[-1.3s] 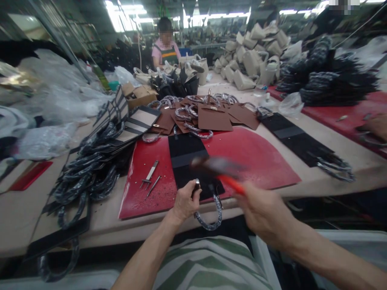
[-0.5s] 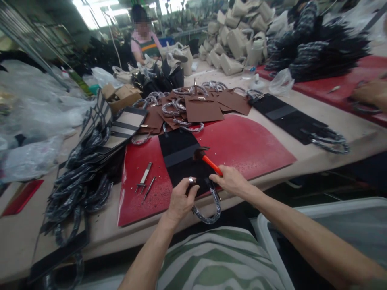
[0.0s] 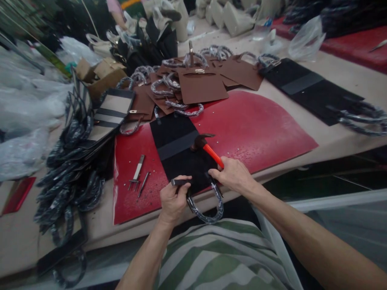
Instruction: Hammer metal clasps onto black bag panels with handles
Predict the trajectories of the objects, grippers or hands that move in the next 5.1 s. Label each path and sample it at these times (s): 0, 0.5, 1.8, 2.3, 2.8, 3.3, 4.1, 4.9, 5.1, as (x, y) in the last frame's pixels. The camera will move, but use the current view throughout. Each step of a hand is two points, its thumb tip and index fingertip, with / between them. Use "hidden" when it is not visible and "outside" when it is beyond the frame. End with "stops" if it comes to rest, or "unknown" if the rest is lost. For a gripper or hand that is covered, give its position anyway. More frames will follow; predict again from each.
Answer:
claw hammer with orange handle: (211, 151) (210, 153) (251, 132) (223, 147) (208, 154) stops
flat metal chisel punch: (180, 183) (179, 178) (194, 177) (196, 178) (198, 181) (150, 165) (151, 176) stops
thin metal hole punch: (144, 184) (144, 184) (144, 184) (144, 184) (144, 184) hidden hidden (180, 172) (181, 173)
left hand: (189, 184)/(190, 180) (188, 179)/(188, 175) (198, 179)/(200, 177) (198, 180)/(200, 178) (200, 183)/(203, 181) (152, 170)/(153, 172) (142, 178)/(142, 181) (183, 172)/(181, 171) (184, 173)/(182, 172)
right hand: (213, 170)/(220, 170) (212, 170)/(220, 169) (245, 168)/(248, 179) unknown

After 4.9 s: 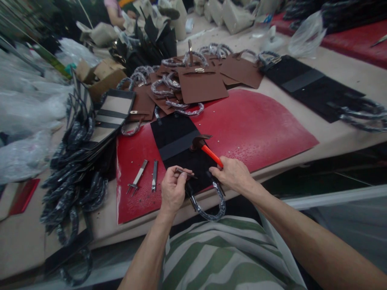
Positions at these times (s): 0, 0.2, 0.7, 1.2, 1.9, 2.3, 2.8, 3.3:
claw hammer with orange handle: (210, 153) (210, 153) (210, 152) (218, 145) (220, 167) (222, 185) (233, 143) (236, 146)
thin metal hole punch: (183, 172) (183, 172) (187, 174) (197, 178) (196, 176) (195, 177) (197, 174) (168, 173)
left hand: (185, 171)/(183, 170) (186, 172)/(184, 171) (190, 176)/(191, 173) (197, 180)/(201, 178) (196, 179)/(200, 178) (197, 179)/(200, 179) (199, 179)/(202, 177) (165, 168)/(169, 171)
right hand: (213, 167)/(220, 168) (213, 167)/(220, 168) (213, 167)/(220, 168) (225, 154)/(233, 168) unknown

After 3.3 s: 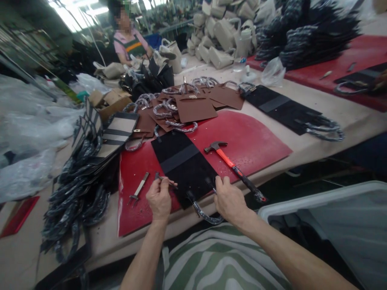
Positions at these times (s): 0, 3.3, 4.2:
black bag panel with handles: (183, 165) (91, 123) (185, 163)
thin metal hole punch: (167, 181) (157, 193) (157, 193)
left hand: (165, 177)/(168, 180) (67, 176)/(67, 180) (208, 214)/(215, 217)
right hand: (219, 191)/(217, 181) (191, 184)/(190, 176) (208, 189)/(207, 176)

